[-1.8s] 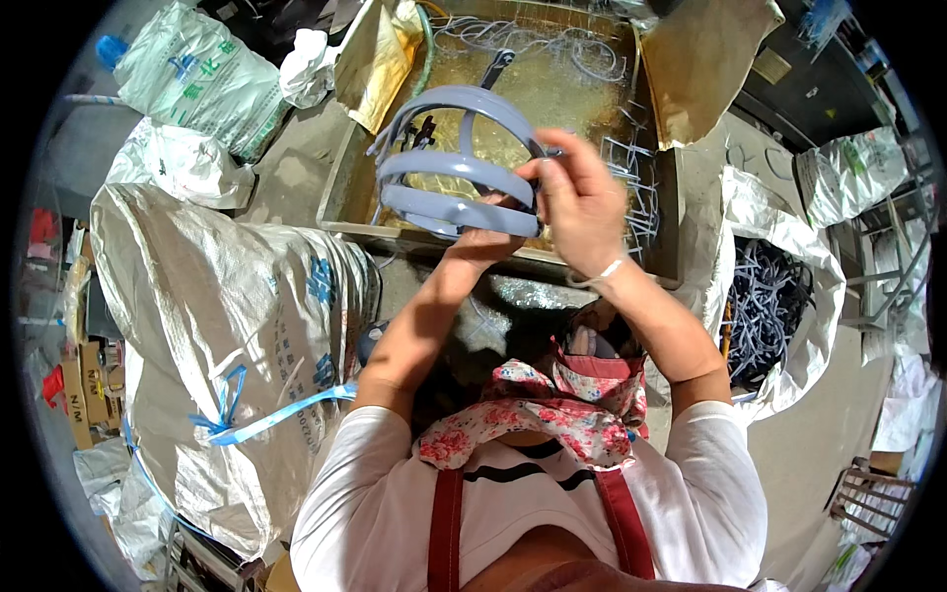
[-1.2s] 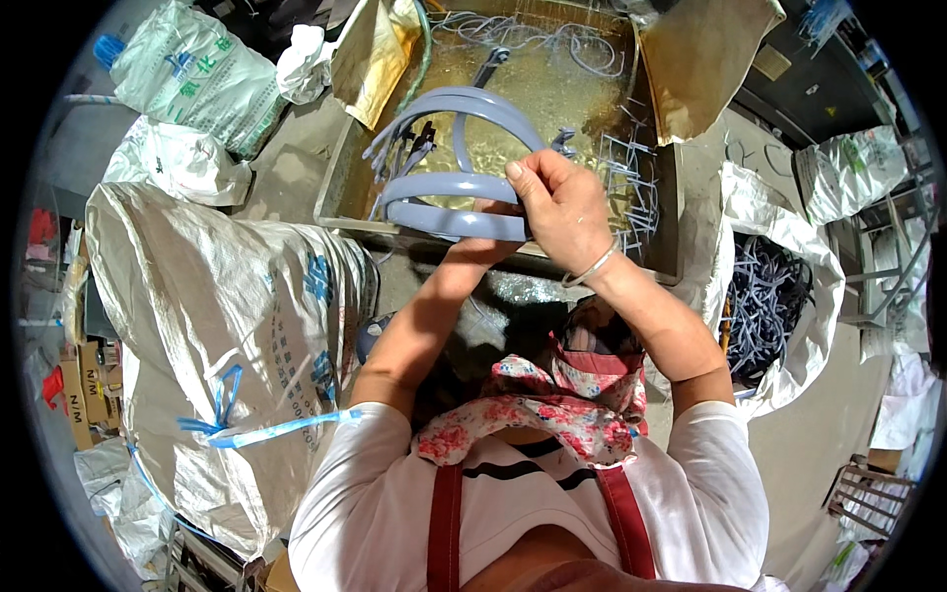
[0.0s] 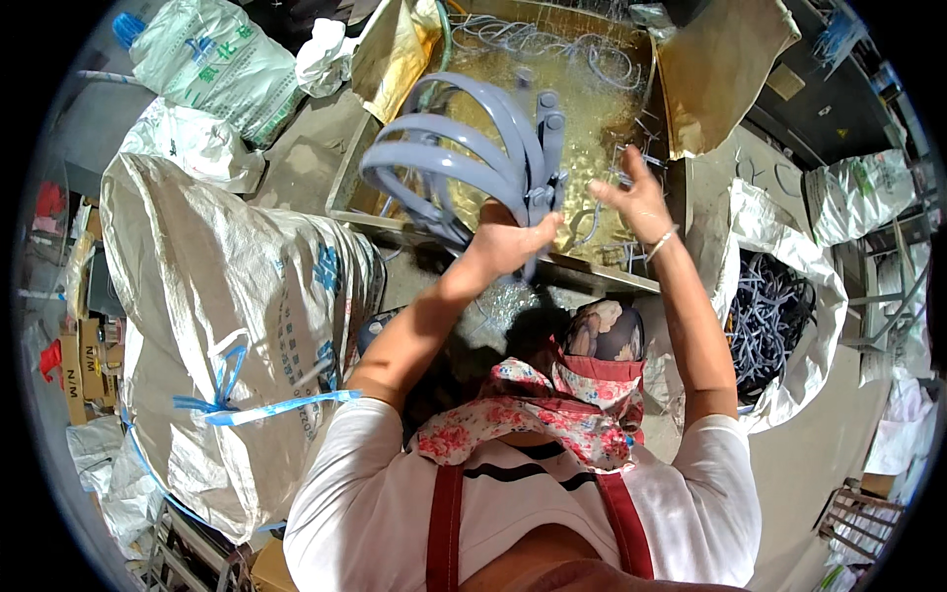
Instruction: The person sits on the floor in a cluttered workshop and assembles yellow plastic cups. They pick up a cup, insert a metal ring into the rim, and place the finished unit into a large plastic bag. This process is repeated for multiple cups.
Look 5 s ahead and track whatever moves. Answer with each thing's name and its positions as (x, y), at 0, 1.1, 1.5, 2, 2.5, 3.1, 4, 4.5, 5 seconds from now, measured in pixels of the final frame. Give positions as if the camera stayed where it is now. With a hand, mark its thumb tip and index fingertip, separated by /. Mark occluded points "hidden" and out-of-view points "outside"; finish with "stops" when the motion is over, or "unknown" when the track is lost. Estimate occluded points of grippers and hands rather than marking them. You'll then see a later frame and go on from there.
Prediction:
bundle of grey plastic handles: (471, 166) (177, 415) (169, 294) (224, 351) (235, 369) (183, 321) hidden hidden hidden
white woven sack with blue ties: (229, 333) (229, 333) (229, 333) (221, 400) (221, 396) (208, 356) (232, 291) (241, 325) (211, 303)
right hand: (596, 179)/(621, 150) (132, 236)/(134, 182) (145, 265)/(144, 238) (223, 320)/(209, 285) (217, 367)/(197, 288) (234, 154)/(209, 159) (268, 58)/outside (302, 296)/(302, 211) (230, 272)/(234, 202)

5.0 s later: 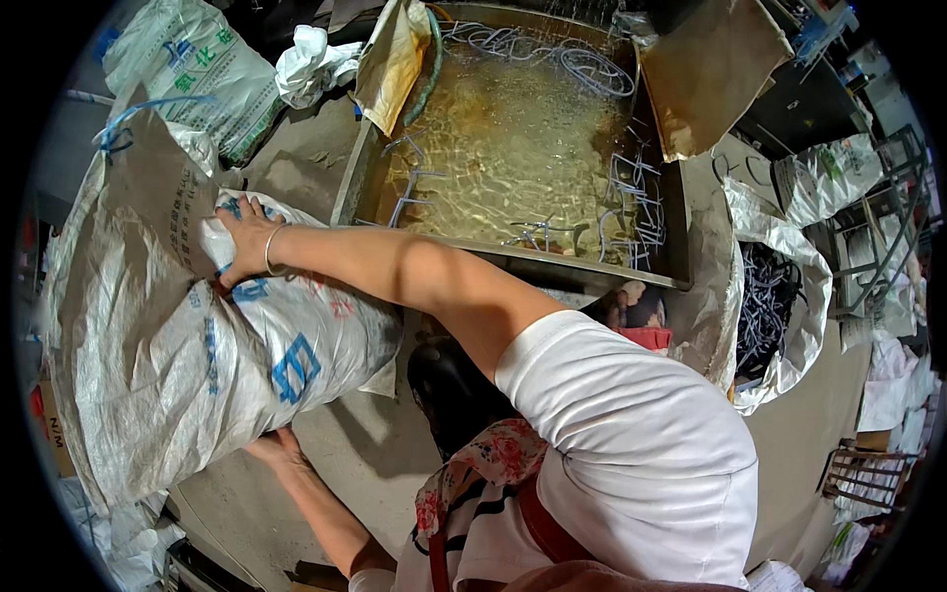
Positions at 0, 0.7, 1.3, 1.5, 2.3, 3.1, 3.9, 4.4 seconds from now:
white woven sack with blue ties: (207, 333) (214, 314) stops
long wooden stick: (734, 480) (734, 480) (721, 405) (725, 401) (752, 482) (770, 379) (715, 74) (630, 78)
left hand: (224, 424)/(233, 400) (223, 465)/(224, 447) (432, 300)/(381, 256) (563, 216)/(552, 172) (539, 212)/(538, 187) (538, 247)/(535, 220) (561, 270)/(554, 249) (571, 301)/(557, 283)
right hand: (228, 294)/(227, 212) (500, 235)/(490, 222) (717, 402)/(722, 411) (714, 426)/(713, 430) (718, 532)/(708, 538) (751, 484)/(754, 475) (649, 83)/(652, 87) (662, 118)/(665, 115)

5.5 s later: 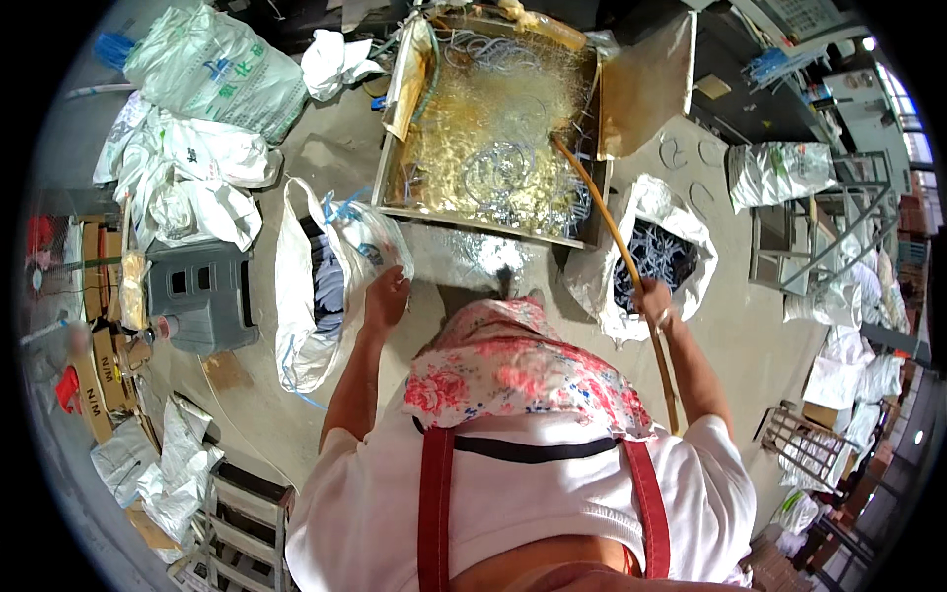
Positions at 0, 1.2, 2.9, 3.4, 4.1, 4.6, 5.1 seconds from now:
long wooden stick: (632, 269) (515, 93) (618, 257) (630, 268) hidden hidden hidden
left hand: (406, 281)/(402, 269) (394, 417)/(387, 412) (542, 233)/(537, 237) (585, 231)/(575, 223) (712, 382)/(716, 370) (671, 475)/(668, 467) (598, 555)/(598, 548)
right hand: (635, 292)/(633, 292) (530, 115)/(529, 115) (606, 366)/(604, 370) (607, 475)/(604, 471) (546, 471)/(543, 467) (541, 494)/(535, 491) (535, 546)/(529, 539)

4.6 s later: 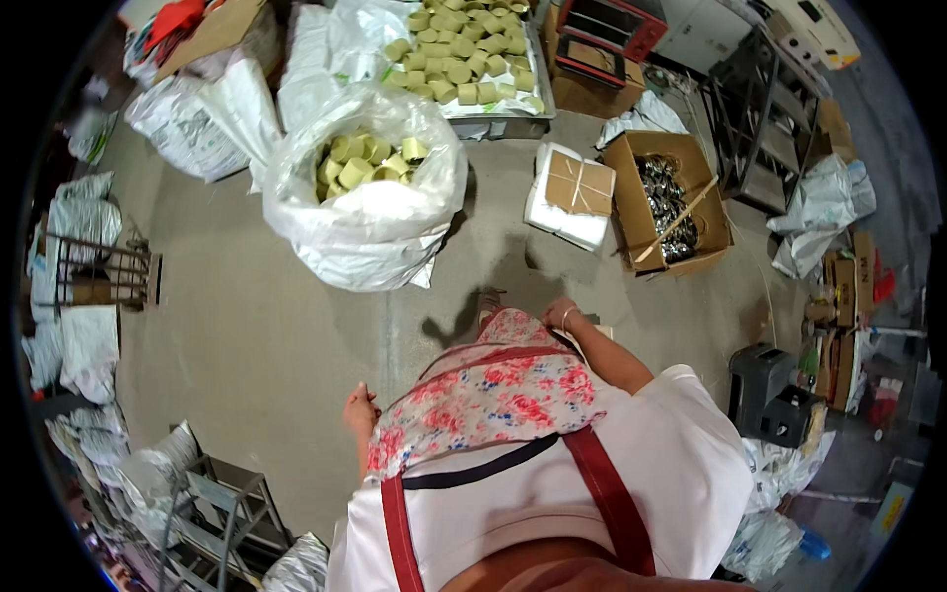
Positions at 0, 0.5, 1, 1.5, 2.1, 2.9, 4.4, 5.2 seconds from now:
left hand: (360, 381)/(369, 388) (422, 184)/(420, 190) (485, 114)/(485, 119) (465, 112)/(463, 114) (477, 156)/(487, 145) (509, 139)/(508, 135) (459, 67)/(456, 70) (461, 69)/(461, 71)
right hand: (547, 323)/(550, 321) (545, 224)/(552, 235) (559, 137)/(585, 130) (557, 111)/(571, 109) (588, 112)/(582, 109) (585, 142)/(584, 141) (489, 104)/(475, 87) (512, 77)/(507, 72)

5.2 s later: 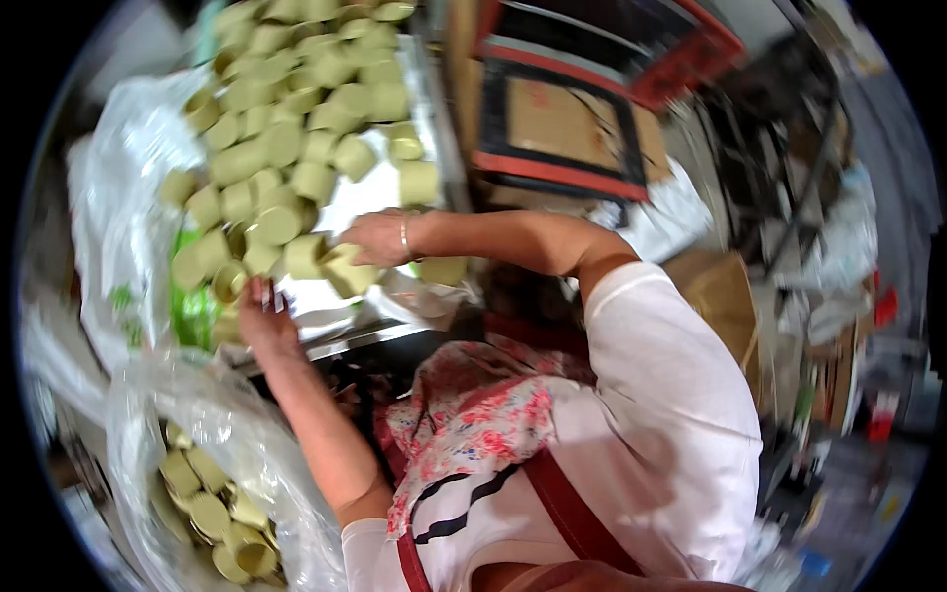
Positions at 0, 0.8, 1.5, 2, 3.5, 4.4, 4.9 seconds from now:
yellow plastic cup: (349, 269) (351, 250) stops
bunch of metal rings: hidden hidden hidden (703, 316) (602, 54) (558, 2) (558, 2)
left hand: (243, 285)/(250, 277) (259, 289)/(261, 292) (271, 350)/(264, 344) (336, 305)/(317, 287) (601, 257)/(599, 210) (578, 254)/(587, 223) (591, 249)/(594, 220)
right hand: (360, 266)/(348, 241) (679, 309)/(680, 309) (641, 292)/(640, 293) (709, 320)/(709, 320) (623, 67)/(623, 68) (648, 186)/(647, 183) (660, 309)/(659, 312)

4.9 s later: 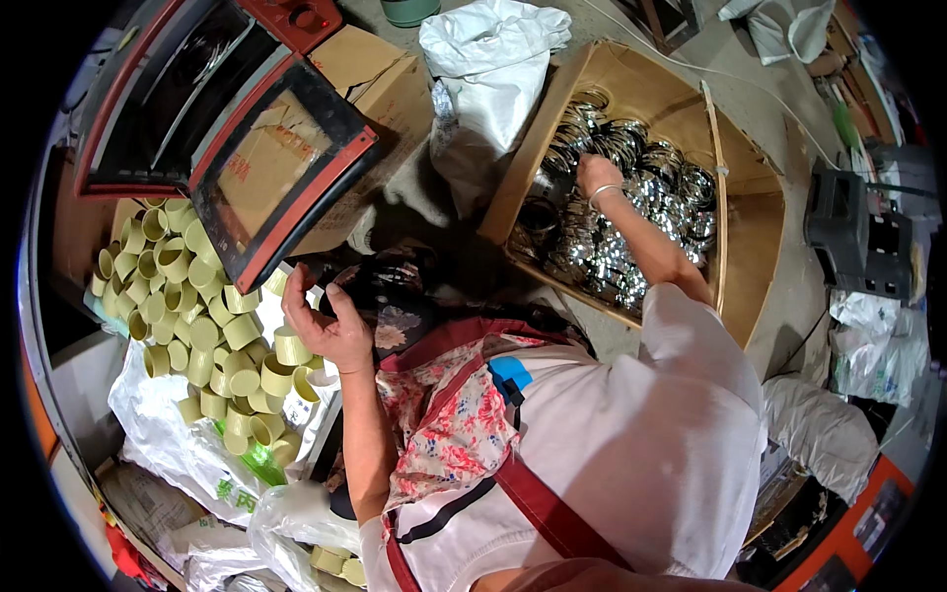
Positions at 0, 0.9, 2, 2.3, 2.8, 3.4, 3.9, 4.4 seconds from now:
bunch of metal rings: hidden hidden (589, 128) (386, 219) (338, 259) (299, 189) (193, 72) (195, 67)
left hand: (330, 286)/(300, 270) (339, 278)/(318, 263) (400, 263)/(345, 227) (400, 242)/(358, 224) (325, 272)/(329, 270) (340, 290)/(276, 284) (361, 308)/(324, 289) (350, 318)/(318, 300)
right hand: (581, 169)/(584, 170) (567, 152)/(564, 147) (605, 122)/(600, 125) (426, 190)/(425, 172) (383, 253)/(369, 212) (323, 158)/(326, 147) (186, 112)/(198, 109) (195, 103)/(205, 93)

